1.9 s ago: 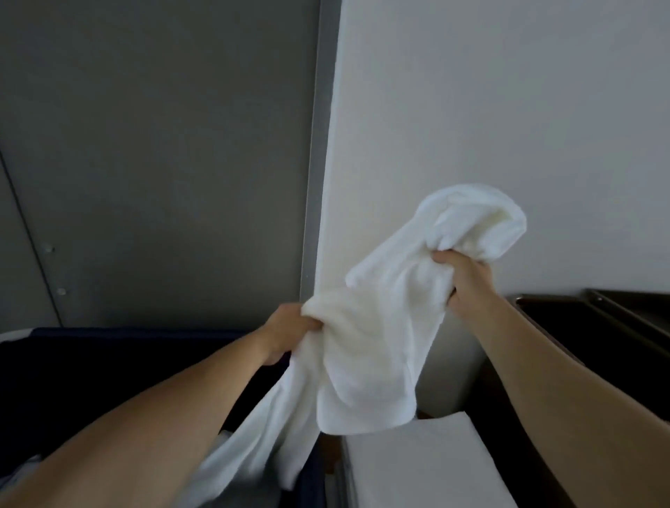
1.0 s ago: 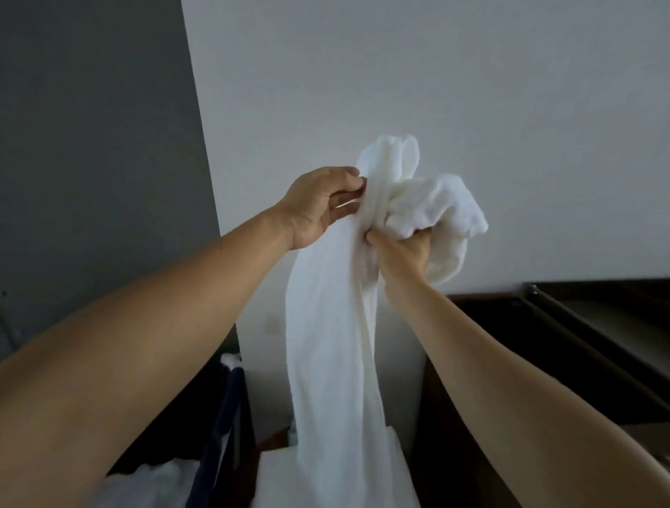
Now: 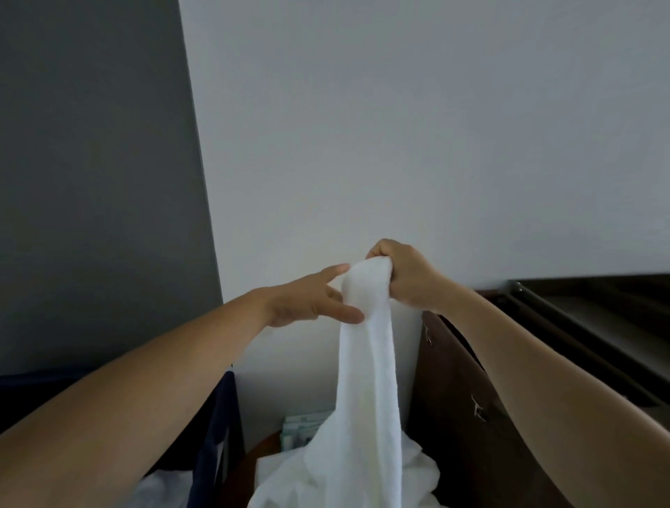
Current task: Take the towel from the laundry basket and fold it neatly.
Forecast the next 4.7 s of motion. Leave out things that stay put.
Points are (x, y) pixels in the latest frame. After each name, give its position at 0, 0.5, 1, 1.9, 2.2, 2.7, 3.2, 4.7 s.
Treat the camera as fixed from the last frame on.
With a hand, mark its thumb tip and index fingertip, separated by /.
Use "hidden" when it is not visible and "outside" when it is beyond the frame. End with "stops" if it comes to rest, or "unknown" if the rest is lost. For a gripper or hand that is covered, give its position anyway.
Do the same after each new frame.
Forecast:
white towel: (364, 403) (355, 361) (336, 356) (324, 341) (341, 348) (332, 335) (364, 351) (340, 382)
left hand: (364, 320)/(356, 272) (350, 290)/(356, 286) (320, 210)/(308, 231) (352, 199)/(343, 221) (340, 260)/(350, 275) (320, 212)/(316, 233) (354, 320)/(358, 327) (297, 224)/(293, 238)
right hand: (376, 286)/(369, 269) (384, 230)/(370, 210) (360, 280)/(366, 285) (349, 243)/(352, 234) (367, 198)/(372, 219) (397, 195)/(388, 213) (387, 149)/(391, 174) (416, 251)/(414, 276)

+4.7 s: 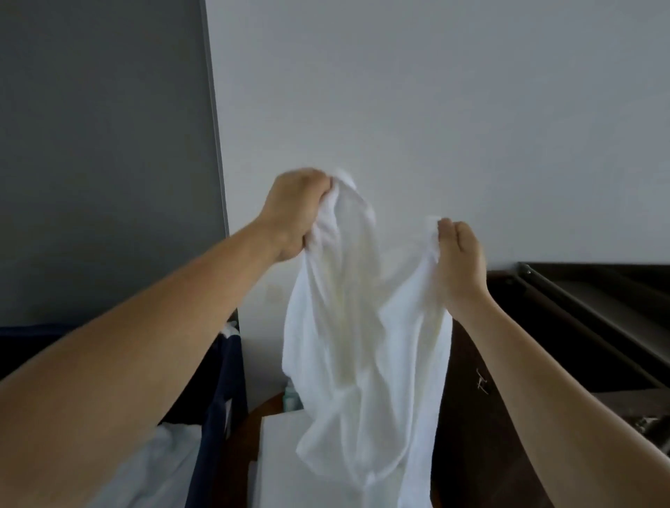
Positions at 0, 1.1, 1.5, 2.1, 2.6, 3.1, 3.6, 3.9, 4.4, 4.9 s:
white towel: (361, 346) (340, 437) (355, 456) (365, 432) (345, 407) (356, 417) (355, 379) (356, 382) (370, 372) (364, 393)
left hand: (326, 185)/(324, 199) (326, 271)/(332, 277) (379, 372)/(383, 348) (389, 346)/(388, 333) (340, 285)/(325, 295) (369, 299)/(381, 282) (302, 319)/(307, 329) (363, 248)/(337, 255) (318, 300)/(306, 324) (343, 320)/(329, 321)
right hand: (443, 222)/(441, 247) (366, 402)/(369, 401) (368, 343)/(378, 352) (379, 321)/(393, 334) (426, 326)/(428, 338) (365, 319)/(367, 317) (412, 231)/(413, 238) (368, 296)/(375, 297) (395, 247)/(400, 260) (390, 272)/(394, 279)

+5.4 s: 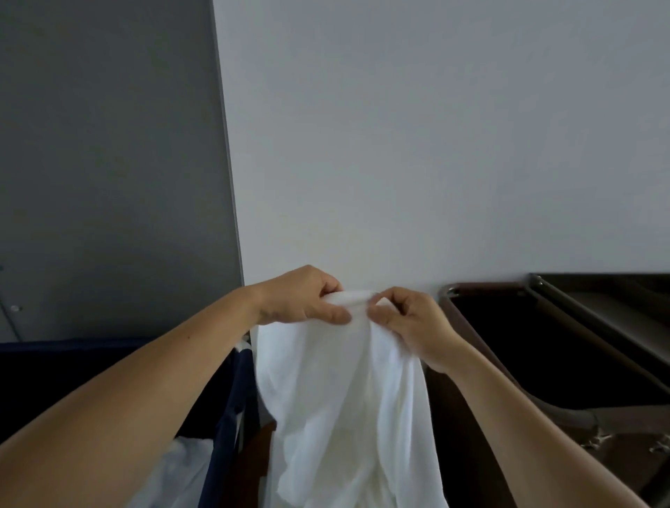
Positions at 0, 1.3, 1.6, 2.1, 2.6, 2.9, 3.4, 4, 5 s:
white towel: (349, 403) (351, 437) (345, 402) (359, 298) (350, 296) (348, 308) (352, 315) (345, 322) (359, 358)
left hand: (352, 318)/(338, 317) (355, 319)/(334, 348) (340, 273)/(338, 288) (324, 109)/(323, 134) (332, 84)/(331, 117) (351, 112)/(344, 140) (354, 107)/(344, 140) (340, 104)/(328, 136) (293, 210)/(310, 199)
right hand: (366, 311)/(370, 314) (375, 333)/(347, 323) (362, 313)/(356, 313) (369, 190)/(387, 215) (412, 238)/(411, 230) (404, 303)/(407, 258) (419, 305)/(416, 282) (400, 361)/(409, 374) (418, 298)/(421, 313)

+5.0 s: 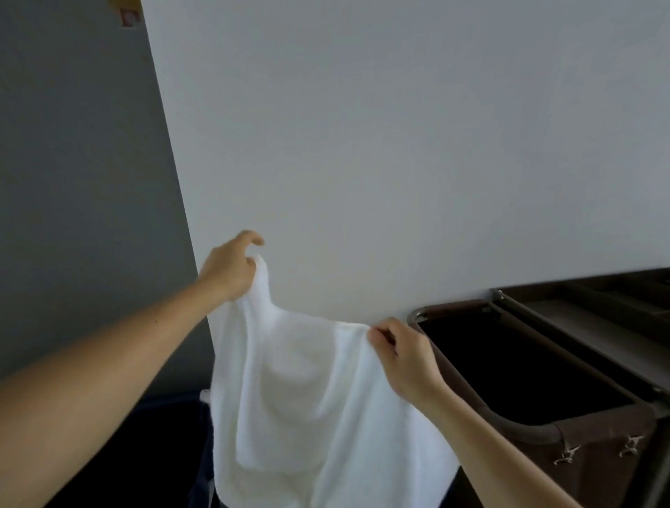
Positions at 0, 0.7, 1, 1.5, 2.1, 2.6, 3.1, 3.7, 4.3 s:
white towel: (319, 403) (272, 403) (278, 306) (340, 319) (327, 408) (326, 436) (322, 449) (300, 378) (291, 335)
left hand: (243, 259)/(261, 246) (266, 271)/(256, 286) (252, 138)/(239, 169) (260, 187)/(250, 210) (224, 319)/(222, 327) (318, 316)/(315, 337) (333, 336)/(322, 346) (280, 230)/(287, 222) (242, 168)/(253, 164)
right hand: (372, 333)/(376, 348) (323, 358)/(329, 345) (386, 279)/(388, 259) (460, 227)/(466, 233) (437, 325)/(440, 319) (334, 317)/(336, 312) (341, 339)/(324, 328) (323, 352)/(327, 311) (378, 344)/(382, 338)

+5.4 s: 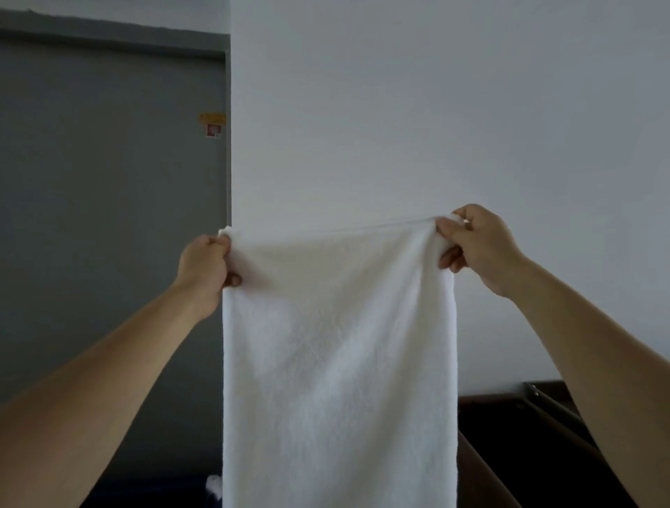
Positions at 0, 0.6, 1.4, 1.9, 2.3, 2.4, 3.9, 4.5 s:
white towel: (340, 361) (343, 406) (353, 384) outside outside outside outside outside
left hand: (224, 236)/(230, 248) (235, 263)/(239, 276) (229, 271)/(236, 278) outside outside outside outside outside
right hand: (438, 223)/(445, 230) (433, 264)/(437, 267) (455, 275)/(461, 276) outside outside outside outside outside

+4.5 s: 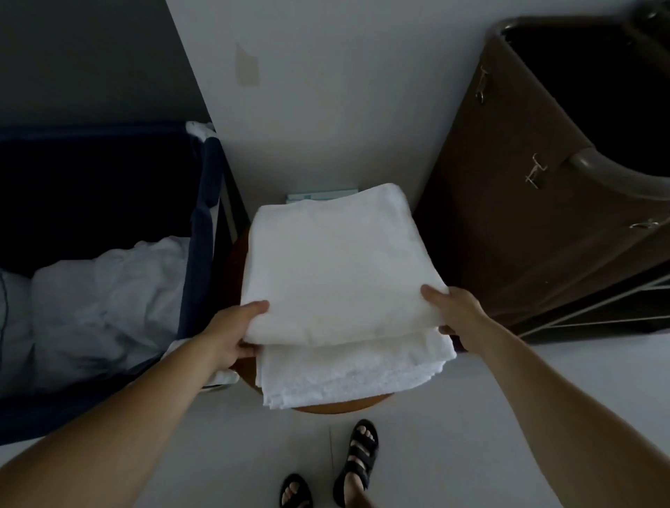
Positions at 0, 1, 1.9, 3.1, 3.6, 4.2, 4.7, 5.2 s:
white towel: (337, 272) (347, 290) (307, 245) stops
white towel: (131, 304) (131, 304) (131, 304) (131, 304) (131, 304) (93, 253) outside outside
left hand: (271, 305)/(265, 309) (275, 354)/(266, 348) (318, 300)/(294, 266) (73, 273)/(54, 257) (89, 302)/(80, 292) (106, 271)/(101, 236) outside outside
right hand: (420, 287)/(425, 296) (422, 317)/(446, 313) (380, 308)/(397, 274) (108, 285)/(117, 241) (145, 315)/(146, 269) (105, 247)/(99, 240) outside outside

